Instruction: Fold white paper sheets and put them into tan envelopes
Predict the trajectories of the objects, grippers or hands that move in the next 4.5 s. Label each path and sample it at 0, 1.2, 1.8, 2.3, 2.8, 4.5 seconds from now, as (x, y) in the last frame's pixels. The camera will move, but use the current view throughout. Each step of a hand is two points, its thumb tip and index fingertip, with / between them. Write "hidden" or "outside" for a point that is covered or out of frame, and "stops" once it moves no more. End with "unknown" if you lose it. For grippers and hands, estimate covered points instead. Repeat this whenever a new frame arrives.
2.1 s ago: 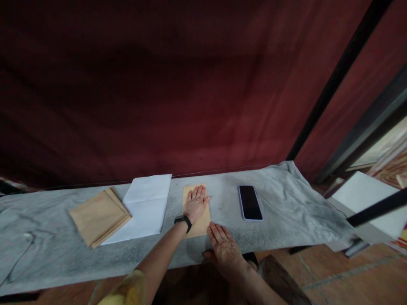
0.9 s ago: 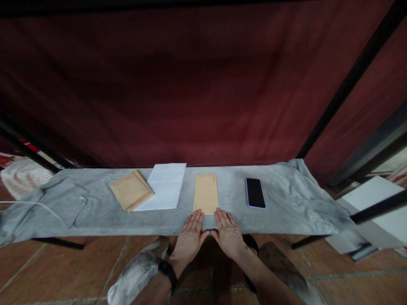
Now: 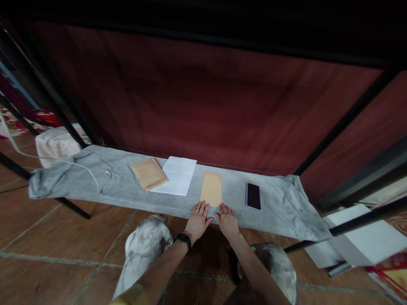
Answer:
left hand: (211, 218)/(209, 206) (215, 196)/(215, 189) (221, 184)/(222, 175) (214, 204)/(217, 194) (205, 208)/(211, 204) (216, 213)/(219, 202)
right hand: (218, 214)/(218, 206) (209, 213)/(211, 203) (208, 214)/(211, 202) (207, 214)/(211, 204) (217, 216)/(218, 204) (224, 202)/(224, 199)

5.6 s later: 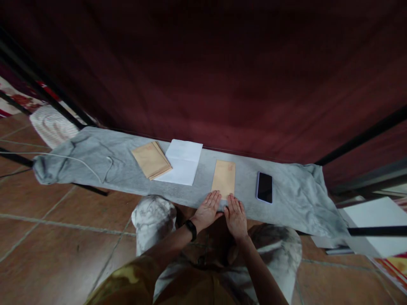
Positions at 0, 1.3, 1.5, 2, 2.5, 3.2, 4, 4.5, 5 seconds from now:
tan envelope: (224, 179) (224, 179) (224, 179) (224, 179) (224, 179) (224, 179) (227, 177) (238, 181) (235, 180)
left hand: (222, 213)/(221, 197) (236, 189)/(236, 178) (236, 184)/(235, 174) (237, 174)/(235, 164) (235, 181)/(238, 173) (229, 205)/(234, 194) (221, 187)/(223, 179) (228, 193)/(227, 183) (229, 190)/(231, 183)
right hand: (226, 209)/(228, 198) (227, 207)/(229, 196) (227, 207)/(230, 195) (226, 207)/(230, 194) (226, 207)/(230, 195) (227, 208)/(229, 196) (230, 198)/(230, 192) (238, 195)/(224, 198) (234, 205)/(237, 195)

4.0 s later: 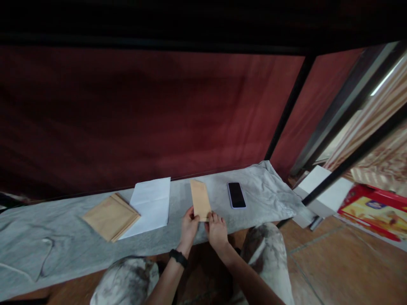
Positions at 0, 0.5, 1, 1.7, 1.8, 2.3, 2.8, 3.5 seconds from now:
tan envelope: (201, 201) (212, 200) (209, 201) (209, 201) (209, 201) (209, 201) (214, 200) (220, 198)
left hand: (197, 214)/(198, 205) (206, 217)/(203, 207) (206, 214)/(207, 205) (218, 198)/(219, 190) (218, 204)/(220, 195) (206, 221)/(206, 211) unknown
right hand: (208, 221)/(207, 215) (213, 215)/(204, 224) (215, 226)/(214, 215) (214, 227)/(214, 213) (214, 227)/(214, 214) (214, 228)/(215, 214) (220, 228)/(220, 214) (235, 222)/(234, 210)

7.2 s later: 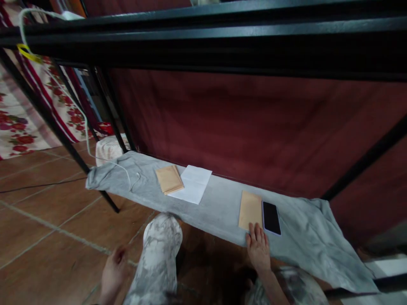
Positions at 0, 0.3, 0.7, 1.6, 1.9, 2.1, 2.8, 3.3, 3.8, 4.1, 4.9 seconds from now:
white paper sheet: (192, 184) (192, 184) (195, 183) (222, 207) (219, 203) (219, 202) stops
right hand: (249, 237)/(251, 225) (249, 237)/(251, 225) (249, 237)/(250, 225) (238, 223)/(238, 218) (234, 220)/(236, 212) (235, 218)/(234, 210) (229, 218)/(230, 208) (219, 215)/(226, 207) (220, 200)/(223, 194) (227, 198)/(233, 193) (226, 187)/(231, 183)

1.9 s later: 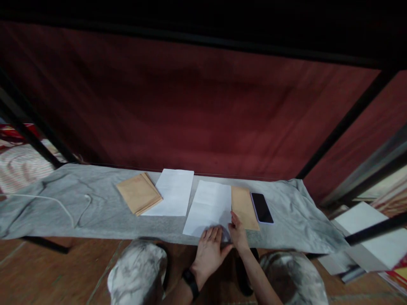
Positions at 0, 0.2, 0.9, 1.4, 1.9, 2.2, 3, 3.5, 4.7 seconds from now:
left hand: (226, 243)/(222, 229) (205, 223)/(202, 213) (195, 210)/(194, 202) (206, 219)/(204, 207) (206, 207)/(207, 197) (206, 204)/(204, 195) (203, 190)/(200, 183) (210, 217)/(210, 203) (211, 228)/(215, 213)
right hand: (229, 223)/(228, 213) (228, 220)/(226, 211) (224, 223)/(222, 211) (211, 223)/(218, 211) (210, 204)/(211, 197) (216, 200)/(221, 193) (212, 188)/(217, 181) (214, 191)/(217, 183) (262, 211)/(273, 202)

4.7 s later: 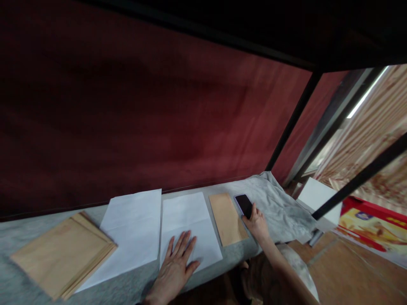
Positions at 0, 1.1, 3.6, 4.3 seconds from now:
left hand: (196, 262)/(197, 239) (197, 276)/(201, 246) (198, 257)/(196, 237) (198, 258)/(196, 238)
right hand: (246, 215)/(254, 203) (240, 217)/(240, 215) unknown

